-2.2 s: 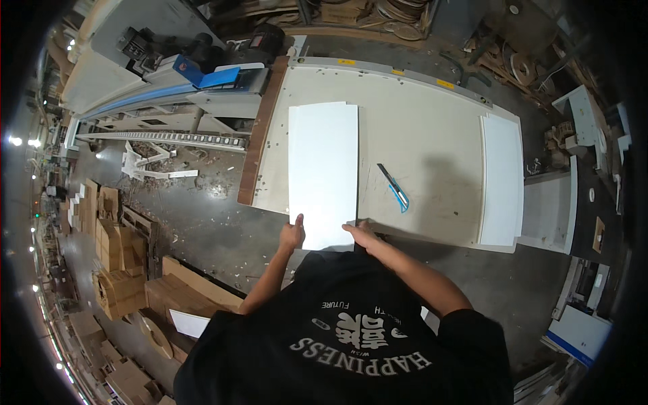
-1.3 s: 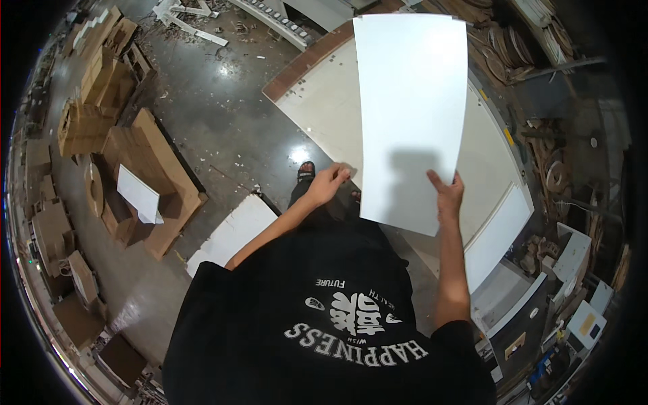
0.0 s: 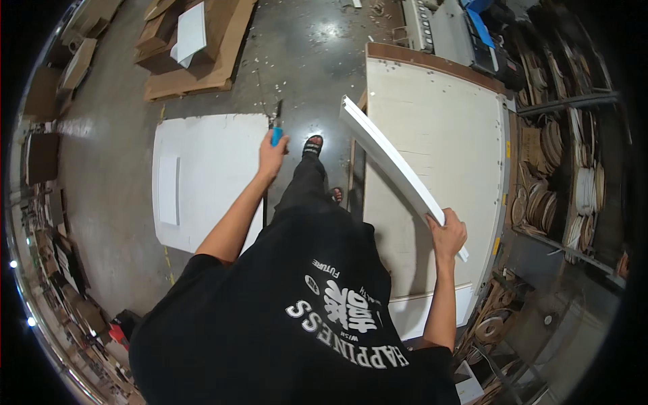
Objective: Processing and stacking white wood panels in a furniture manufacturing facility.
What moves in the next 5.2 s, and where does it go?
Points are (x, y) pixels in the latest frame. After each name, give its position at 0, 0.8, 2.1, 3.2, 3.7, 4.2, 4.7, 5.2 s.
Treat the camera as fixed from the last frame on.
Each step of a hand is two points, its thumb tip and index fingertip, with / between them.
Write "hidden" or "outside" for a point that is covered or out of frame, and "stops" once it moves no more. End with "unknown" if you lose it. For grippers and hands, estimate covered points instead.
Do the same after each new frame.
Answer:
stack of white wood panels: (401, 174) (408, 170) (411, 175) (419, 193) stops
blue utility knife: (276, 132) (335, 105) (331, 95) (321, 125) (348, 113) (323, 121) (331, 143) (328, 133)
left hand: (288, 135)/(284, 139) (353, 114)/(346, 98) (343, 107)/(344, 92) (319, 108)/(330, 110) (345, 110)/(346, 109) (323, 122)/(323, 115) (325, 151)/(334, 128) (324, 139)/(335, 123)
right hand: (429, 217)/(443, 220) (458, 230)/(474, 228) (458, 235)/(475, 238) (357, 149)/(370, 144) stops

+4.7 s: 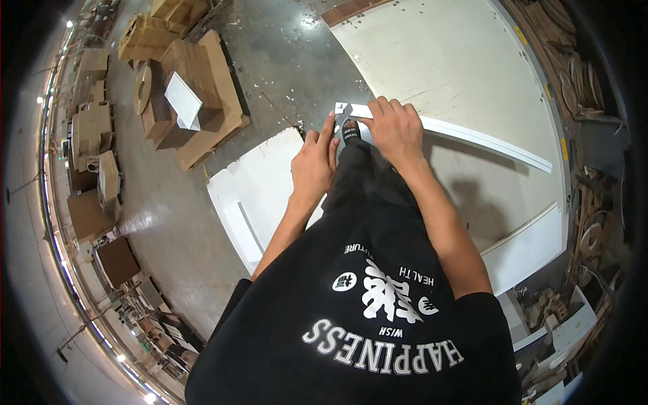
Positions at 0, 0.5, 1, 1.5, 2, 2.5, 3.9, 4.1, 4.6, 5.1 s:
stack of white wood panels: (451, 134) (453, 132) (454, 130) (449, 127) (438, 97) (421, 102) (409, 113) (409, 111) (409, 103) (407, 102)
blue utility knife: (333, 132) (325, 124) (317, 103) (326, 115) (340, 105) (344, 127) (338, 153) (338, 144) (338, 119) (338, 111)
left hand: (335, 141)/(331, 116) (328, 131)/(329, 110) (331, 104)/(326, 95) (347, 114)/(343, 101) (353, 106)/(352, 100) (355, 121)/(355, 122) (347, 158)/(350, 139) (345, 148)/(349, 131) (346, 123)/(349, 105) (347, 118)/(349, 99)
right hand: (364, 120)/(376, 112) (364, 118)/(375, 112) (365, 119)/(376, 112) (365, 118)/(377, 108) (373, 74)/(385, 65) (377, 80)/(380, 67) (391, 83)/(394, 63) stops

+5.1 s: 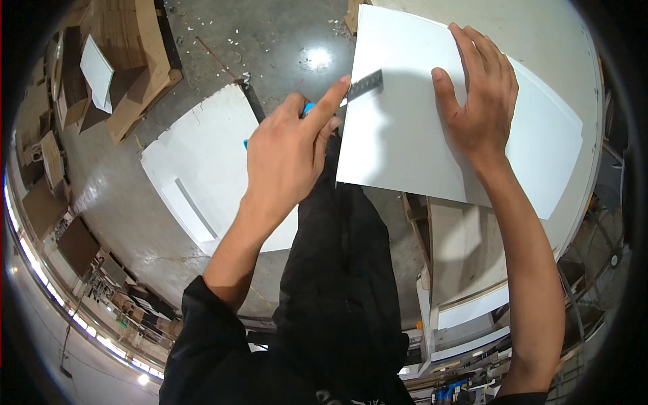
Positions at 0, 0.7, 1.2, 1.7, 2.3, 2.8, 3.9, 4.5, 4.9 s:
stack of white wood panels: (468, 119) (469, 116) (467, 117) (463, 119) (455, 130) (456, 135) (484, 114) (505, 132) (550, 188)
blue utility knife: (314, 107) (316, 71) (316, 57) (303, 26) (291, 47) (298, 219) (341, 155) (340, 125) (296, 140)
left hand: (332, 124)/(344, 82) (336, 88)/(351, 49) (338, 69)/(350, 34) (322, 29)/(317, 0) (319, 51)/(369, 39) (323, 241)/(346, 237) (361, 147)/(353, 115) (359, 131)/(349, 97) (357, 74)/(352, 113)
right hand: (435, 72)/(453, 33) (436, 78)/(453, 34) (437, 77)/(454, 35) (436, 91)/(450, 47) (434, 104)/(441, 58) (438, 98)/(459, 60) (443, 69)/(455, 30) (432, 183)/(436, 145) (506, 184)/(507, 158)

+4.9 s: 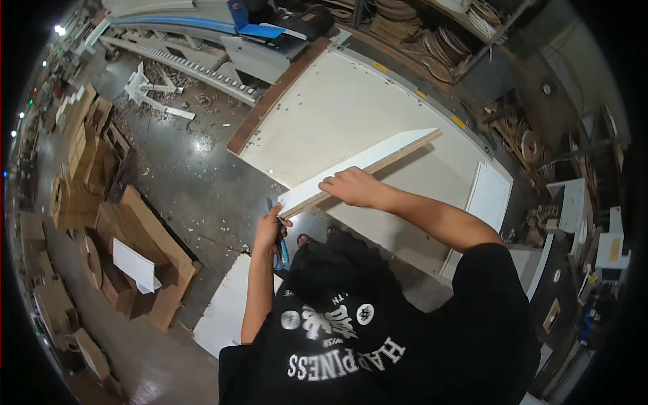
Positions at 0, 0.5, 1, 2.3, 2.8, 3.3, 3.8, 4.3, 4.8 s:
stack of white wood panels: (362, 170) (359, 166) (360, 160) (356, 162) stops
blue utility knife: (276, 231) (264, 210) (268, 213) (263, 211) (283, 256) (261, 186) (256, 200) (268, 213) (266, 213)
left hand: (278, 203)/(287, 214) (277, 194)/(263, 188) (278, 191)/(257, 186) (275, 198)/(266, 190) (279, 255)/(292, 256) (254, 185)/(261, 184) (250, 199)/(256, 196) (276, 219)/(265, 202) (271, 220)/(263, 203)
right hand: (336, 191)/(328, 186) (348, 174)/(350, 161) (429, 133)/(435, 124) (281, 198)/(279, 175) (278, 196)/(285, 185) stops

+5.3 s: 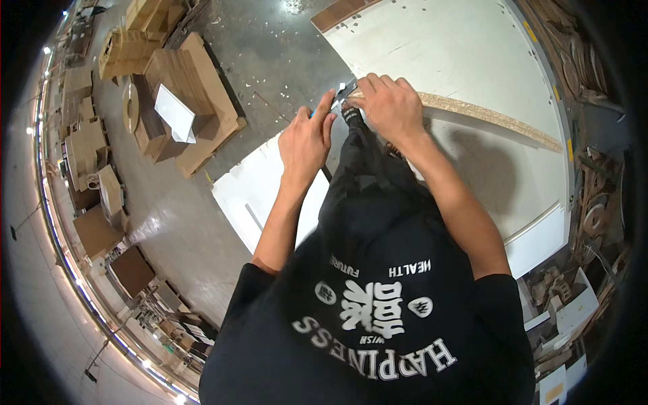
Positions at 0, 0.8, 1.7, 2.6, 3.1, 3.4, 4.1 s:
blue utility knife: (327, 106) (326, 99) (324, 110) (277, 88) (312, 100) (307, 100) (314, 100)
left hand: (331, 114)/(331, 92) (337, 102)/(334, 83) (332, 115)/(326, 94) (293, 81)/(288, 79) (334, 96)/(331, 86) (330, 93)/(329, 89) (334, 94)/(330, 84)
right hand: (354, 99)/(366, 89) (357, 90)/(371, 78) (351, 104)/(366, 91) (352, 112)/(366, 102) (351, 109)/(361, 98) (422, 115)/(435, 102) (436, 124)/(451, 82)

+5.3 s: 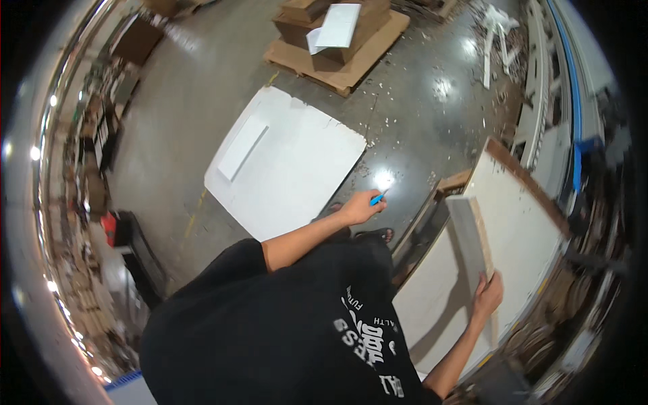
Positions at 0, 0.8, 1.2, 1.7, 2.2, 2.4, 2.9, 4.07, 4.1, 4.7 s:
stack of white wood panels: (474, 258) (267, 218) (212, 199) (211, 160) (226, 152) (240, 154) (245, 159) (251, 153) (251, 153) (254, 146)
blue utility knife: (378, 198) (230, 223) (200, 244) (188, 215) (202, 194) (216, 193) (223, 190) (229, 187) (229, 187) (238, 180)
left hand: (386, 208)/(381, 202) (236, 227)/(236, 217) (205, 237)/(205, 235) (192, 208)/(193, 212) (204, 189)/(207, 194) (218, 188)/(221, 193) (224, 185)/(229, 190) (233, 179)/(236, 185) (233, 179)/(236, 185) (240, 172)/(243, 178)
right hand: (484, 275)/(493, 272) (291, 219)/(301, 203) (211, 191)/(209, 177) (199, 152)/(204, 147) (213, 147)/(218, 146) (226, 152)/(231, 151) (232, 157)/(233, 155) (266, 125)/(281, 120) (266, 125)/(281, 120) (267, 115)/(281, 110)

